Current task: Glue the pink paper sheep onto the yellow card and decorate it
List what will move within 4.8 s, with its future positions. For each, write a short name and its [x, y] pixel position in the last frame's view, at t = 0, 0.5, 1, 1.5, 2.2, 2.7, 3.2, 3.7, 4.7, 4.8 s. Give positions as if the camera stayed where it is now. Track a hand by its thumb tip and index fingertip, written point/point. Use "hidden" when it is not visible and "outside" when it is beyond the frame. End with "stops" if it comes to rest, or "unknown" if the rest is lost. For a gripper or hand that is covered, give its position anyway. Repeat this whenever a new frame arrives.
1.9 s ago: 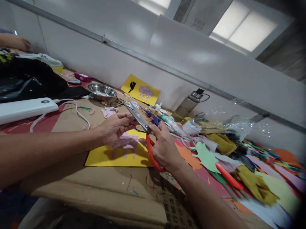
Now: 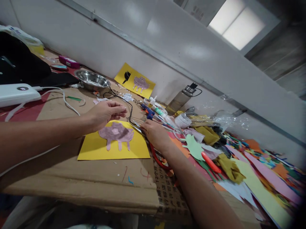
thin wooden toothpick: [127, 112] [127, 111] [127, 112] [117, 104] [111, 103] [112, 105] [113, 113] [112, 116] stops
left hand: [127, 108]/[125, 110] [127, 108]/[125, 110] [127, 108]/[125, 110] [118, 102]/[116, 104] [112, 100]/[110, 103] [112, 103]/[111, 105] [114, 110]/[111, 112] [115, 114]/[110, 116] stops
right hand: [143, 129]/[140, 130] [144, 129]/[141, 130] [145, 130]/[141, 131] [133, 125]/[130, 126] [124, 124]/[122, 126] [124, 124]/[121, 126] [123, 123]/[123, 124] [123, 123]/[121, 124] stops

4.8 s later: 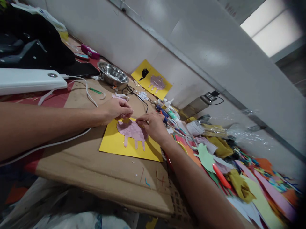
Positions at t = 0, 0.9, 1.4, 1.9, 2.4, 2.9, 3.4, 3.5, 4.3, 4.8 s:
scissors with red and yellow handles: [181, 146] [181, 146] [181, 146] [181, 146] [181, 146] [181, 146] [181, 146] [171, 145] [203, 129] [167, 111]
thin wooden toothpick: [133, 113] [133, 113] [133, 113] [133, 113] [133, 113] [133, 113] [134, 110] [135, 108] [142, 108] [144, 115]
left hand: [136, 112]/[131, 113] [135, 112]/[132, 114] [134, 112]/[131, 114] [135, 112]/[131, 113] [134, 112]/[132, 114] [136, 112]/[131, 114] [135, 109]/[133, 111] [135, 108]/[134, 109] [142, 109]/[140, 109] [145, 116]/[143, 117]
right hand: [139, 122]/[135, 122] [140, 121]/[137, 123] [139, 121]/[137, 123] [138, 122]/[136, 124] [143, 120]/[138, 120] [139, 126]/[135, 128] [176, 143]/[172, 141] [176, 151]/[171, 143] [166, 129]/[170, 119] [143, 118]/[149, 108]

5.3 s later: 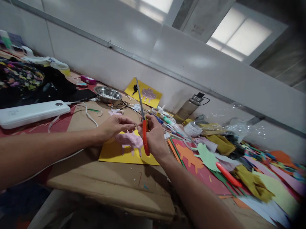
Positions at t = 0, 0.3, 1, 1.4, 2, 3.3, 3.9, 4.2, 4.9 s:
scissors with red and yellow handles: [144, 120] [141, 120] [140, 123] [142, 122] [141, 124] [140, 126] [169, 151] [168, 154] [156, 149]
thin wooden toothpick: [137, 126] [136, 127] [136, 126] [137, 127] [128, 111] [128, 116] [125, 118] stops
left hand: [137, 127]/[135, 129] [137, 129]/[137, 130] [137, 130]/[138, 128] [137, 130]/[136, 129] [128, 109]/[127, 111] [130, 115]/[128, 115] [128, 119]/[125, 118] [127, 119]/[125, 120] [127, 120]/[125, 121]
right hand: [137, 129]/[140, 119] [137, 130]/[140, 121] [135, 131]/[139, 121] [135, 131]/[140, 121] [136, 134]/[139, 121] [134, 135]/[137, 124] [168, 160]/[165, 146] [175, 153]/[170, 145] [160, 146]/[158, 149]

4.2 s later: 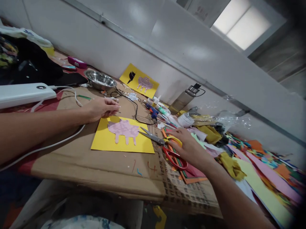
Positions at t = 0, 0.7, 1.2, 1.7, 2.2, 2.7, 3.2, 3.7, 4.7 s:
scissors with red and yellow handles: [162, 142] [150, 138] stops
thin wooden toothpick: [120, 107] [120, 108] [120, 108] [119, 107] [118, 108] [119, 108] [118, 109] [120, 107] [125, 112]
left hand: [121, 107]/[118, 108] [121, 108]/[118, 109] [121, 109]/[118, 110] [120, 107]/[118, 108] [120, 108]/[117, 109] [120, 108]/[117, 110] [120, 109]/[117, 110] [120, 106]/[119, 107] [127, 113]/[123, 114]
right hand: [168, 141]/[164, 134] [154, 135]/[151, 138] [154, 137]/[152, 138] [126, 120]/[125, 121] [123, 120]/[123, 122] [124, 120]/[122, 121] [122, 120]/[120, 123] [163, 137]/[159, 134] [141, 121]/[138, 119]

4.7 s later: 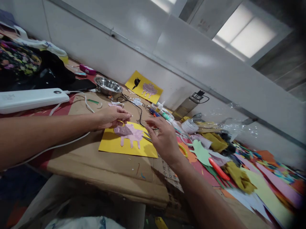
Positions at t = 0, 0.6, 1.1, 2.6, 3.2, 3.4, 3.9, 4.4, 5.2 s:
scissors with red and yellow handles: [151, 140] [151, 140] [151, 140] [164, 147] [165, 148] [174, 146] [145, 122] [142, 124] [142, 125]
thin wooden toothpick: [131, 116] [133, 120] [134, 120] [125, 103] [125, 105] [126, 106] [129, 108] [131, 114] [130, 114]
left hand: [133, 117]/[129, 118] [134, 120]/[129, 122] [135, 121]/[132, 124] [127, 106]/[124, 109] [127, 107]/[122, 109] [127, 107]/[122, 109] [130, 108]/[127, 110] [134, 113]/[130, 112] [131, 117]/[133, 115]
right hand: [147, 126]/[144, 123] [134, 120]/[132, 121] [137, 122]/[135, 123] [177, 155]/[174, 147] [178, 162]/[169, 142] [174, 154]/[172, 140] [144, 131]/[142, 116] [138, 131]/[139, 121] [140, 133]/[140, 121]

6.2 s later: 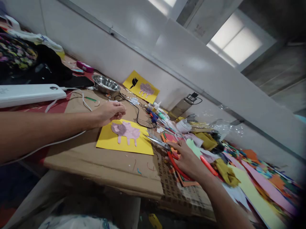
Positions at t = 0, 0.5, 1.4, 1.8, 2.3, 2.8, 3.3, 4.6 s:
scissors with red and yellow handles: [167, 148] [154, 144] stops
thin wooden toothpick: [126, 111] [125, 110] [126, 110] [122, 107] [119, 104] [119, 105] stops
left hand: [127, 111]/[124, 111] [127, 111]/[123, 111] [127, 111]/[124, 111] [124, 108]/[122, 109] [119, 106]/[118, 107] [120, 107]/[118, 107] stops
right hand: [167, 155]/[165, 144] [163, 141]/[158, 140] [160, 144]/[158, 147] [145, 131]/[145, 134] [132, 124]/[132, 127] [135, 124]/[135, 127] [133, 128]/[133, 130] [133, 128]/[133, 129]

